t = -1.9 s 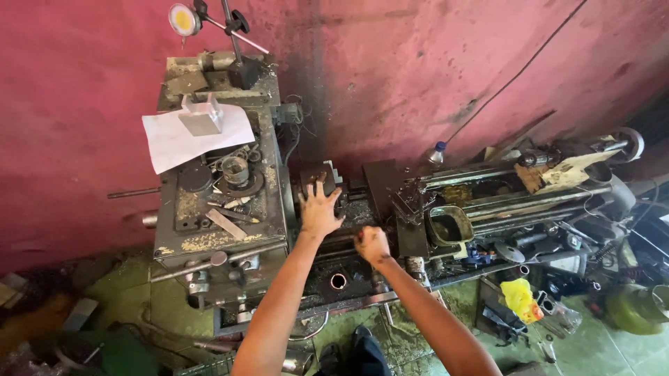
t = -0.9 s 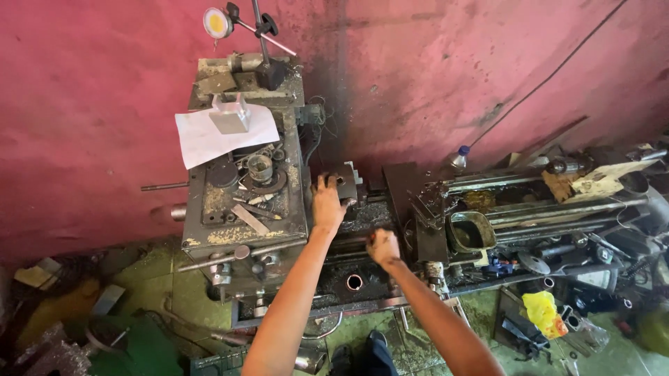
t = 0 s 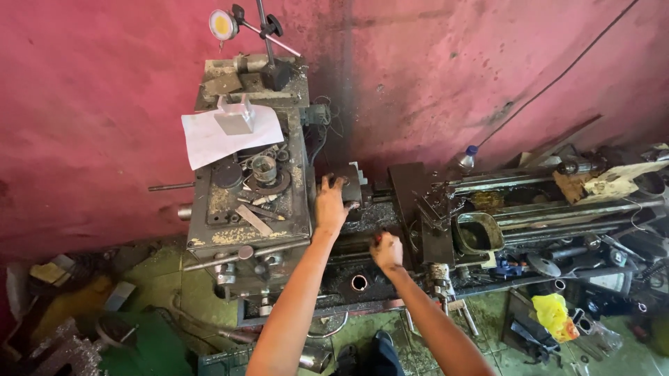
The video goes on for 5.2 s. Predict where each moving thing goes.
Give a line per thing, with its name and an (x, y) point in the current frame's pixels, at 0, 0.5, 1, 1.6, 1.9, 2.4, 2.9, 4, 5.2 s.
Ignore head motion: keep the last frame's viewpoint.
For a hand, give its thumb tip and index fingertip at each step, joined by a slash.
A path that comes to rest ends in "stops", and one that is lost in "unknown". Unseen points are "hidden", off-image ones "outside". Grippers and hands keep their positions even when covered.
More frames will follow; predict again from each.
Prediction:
small paintbrush with red-tipped handle: (377, 239) (364, 241) (362, 240) (358, 246) (353, 244) (364, 248) (369, 245) (361, 255) (359, 253)
left hand: (353, 209)/(345, 185) (351, 209)/(344, 185) (347, 204)/(344, 183) (347, 198)/(343, 187) (351, 194)/(340, 179) (346, 185)/(339, 179) stops
right hand: (374, 243)/(378, 244) (358, 242)/(365, 245) (353, 244)/(360, 244) (354, 246)/(358, 249) (345, 245)/(351, 247) (357, 244)/(361, 248) (363, 244)/(369, 246) (353, 255)/(356, 253) (352, 251)/(353, 253)

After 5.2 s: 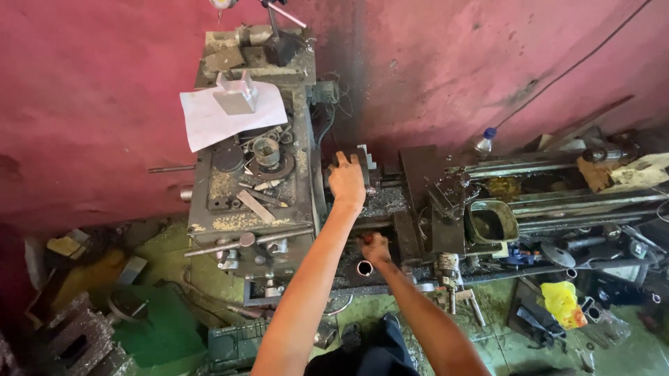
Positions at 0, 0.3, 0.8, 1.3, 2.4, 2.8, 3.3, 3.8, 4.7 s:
small paintbrush with red-tipped handle: (367, 239) (375, 236) (367, 237) (371, 239) (366, 237) (363, 240) (382, 236) (383, 225) (416, 226)
left hand: (349, 172)/(351, 158) (349, 169)/(352, 157) (348, 169)/(350, 158) (349, 173)/(350, 159) (364, 190)/(346, 155) (361, 193)/(345, 157) (365, 192)/(346, 158) (365, 191)/(346, 158) (370, 190)/(351, 172)
right hand: (359, 237)/(361, 238) (367, 234)/(369, 238) (361, 235)/(362, 238) (369, 240)/(368, 241) (363, 234)/(363, 240) (360, 240)/(361, 243) (380, 235)/(381, 239) (379, 233)/(383, 233) (414, 233)/(416, 235)

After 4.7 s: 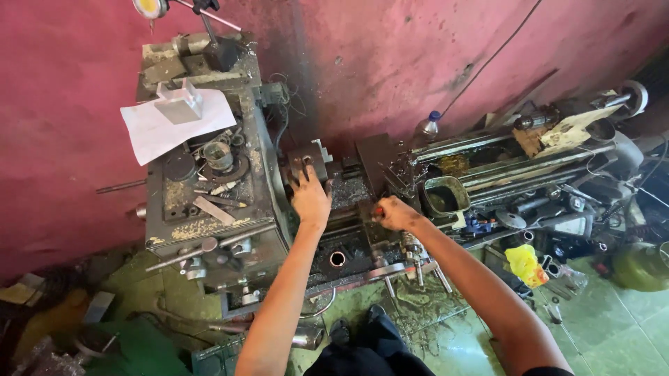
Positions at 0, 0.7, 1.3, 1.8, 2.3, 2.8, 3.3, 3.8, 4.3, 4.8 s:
small paintbrush with red-tipped handle: (378, 212) (387, 212) (415, 211) (421, 211) (415, 214) (397, 216) (387, 231) (434, 202) (468, 176) (453, 189)
left hand: (329, 184)/(309, 168) (422, 257)/(391, 244) (412, 251)/(387, 250) (415, 256)/(390, 251) (413, 252)/(390, 250) (414, 255)/(391, 250) (414, 253)/(397, 247) (417, 256)/(396, 251) (427, 257)/(403, 250) (427, 259)/(404, 252)
right hand: (377, 219)/(379, 220) (387, 216)/(391, 214) (419, 228)/(423, 221) (422, 224)/(415, 222) (417, 227)/(412, 226) (398, 229)/(408, 226) (393, 242)/(397, 234) (438, 215)/(433, 213) (452, 186)/(452, 182) (444, 200)/(442, 197)

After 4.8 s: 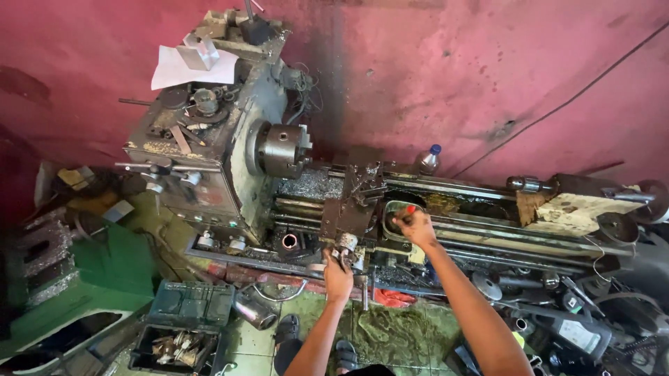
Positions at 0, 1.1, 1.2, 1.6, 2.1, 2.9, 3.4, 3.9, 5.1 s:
small paintbrush with red-tipped handle: (405, 214) (373, 258) (374, 256) (373, 252) (373, 220) (366, 211) (366, 211) (369, 218) (363, 205)
right hand: (391, 220)/(392, 218) (369, 267)/(368, 262) (366, 258)/(366, 256) (364, 254)/(364, 250) (369, 223)/(368, 214) (358, 222)/(358, 218) (360, 227)/(359, 221) (363, 236)/(360, 228) (361, 217)/(361, 213)

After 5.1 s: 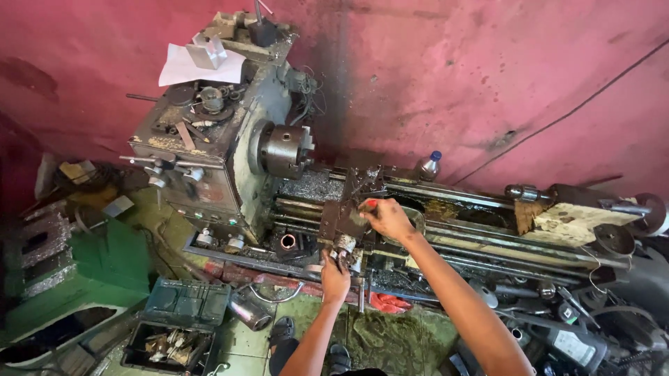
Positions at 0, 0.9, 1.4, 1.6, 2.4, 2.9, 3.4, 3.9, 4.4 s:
small paintbrush with red-tipped handle: (365, 209) (358, 214) (355, 211) (354, 209) (351, 213) (354, 212) (351, 212) (359, 219) (373, 219)
left hand: (346, 263)/(333, 253) (347, 260)/(333, 251) (346, 262)/(333, 252) (346, 260)/(331, 252) (341, 250)/(328, 241) stops
right hand: (363, 220)/(363, 217) (353, 232)/(353, 226) (351, 230)/(350, 224) (353, 220)/(354, 216) (345, 231)/(348, 227) (345, 226)/(345, 221) (346, 229)/(350, 225) (355, 234)/(352, 229) (369, 226)/(367, 223)

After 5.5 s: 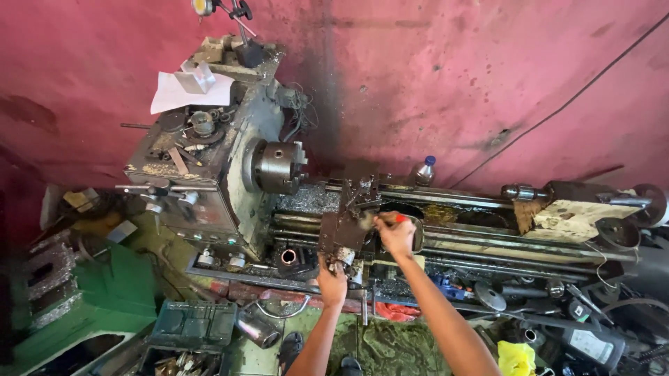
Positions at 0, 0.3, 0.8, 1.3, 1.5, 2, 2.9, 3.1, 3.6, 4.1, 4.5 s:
right hand: (376, 218)/(379, 217) (372, 223)/(373, 221) (381, 218)/(379, 215) (386, 216)/(388, 212) (381, 217)/(382, 217) (388, 211)/(390, 207) (381, 213)/(384, 210) (375, 213)/(378, 213) (371, 231)/(373, 227) (375, 225)/(375, 222) (377, 225)/(378, 220)

